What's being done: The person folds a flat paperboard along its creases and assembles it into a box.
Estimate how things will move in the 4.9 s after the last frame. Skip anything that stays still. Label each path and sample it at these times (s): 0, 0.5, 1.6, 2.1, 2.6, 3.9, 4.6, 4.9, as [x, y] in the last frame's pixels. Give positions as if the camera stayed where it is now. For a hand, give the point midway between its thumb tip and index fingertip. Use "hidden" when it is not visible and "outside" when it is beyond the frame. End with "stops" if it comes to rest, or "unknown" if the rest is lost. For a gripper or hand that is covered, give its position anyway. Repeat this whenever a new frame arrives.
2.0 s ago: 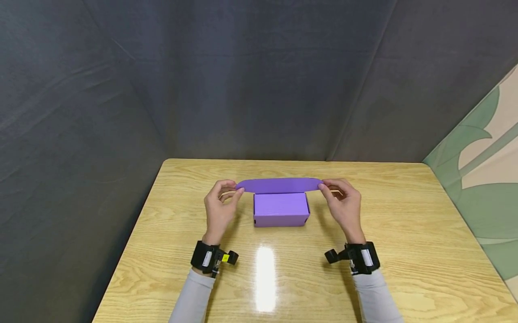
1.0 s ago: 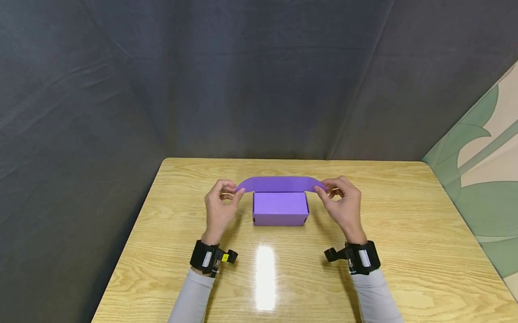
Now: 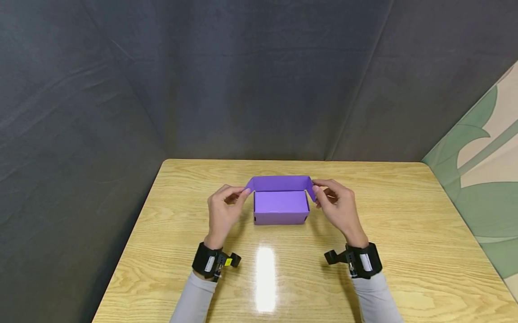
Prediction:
left hand: [255, 191] [256, 191] [258, 188] [259, 190] [259, 192] [260, 197] [261, 201] [260, 203]
right hand: [319, 186] [317, 183] [313, 188] [312, 190] [312, 191] [312, 202] [312, 206] [312, 207]

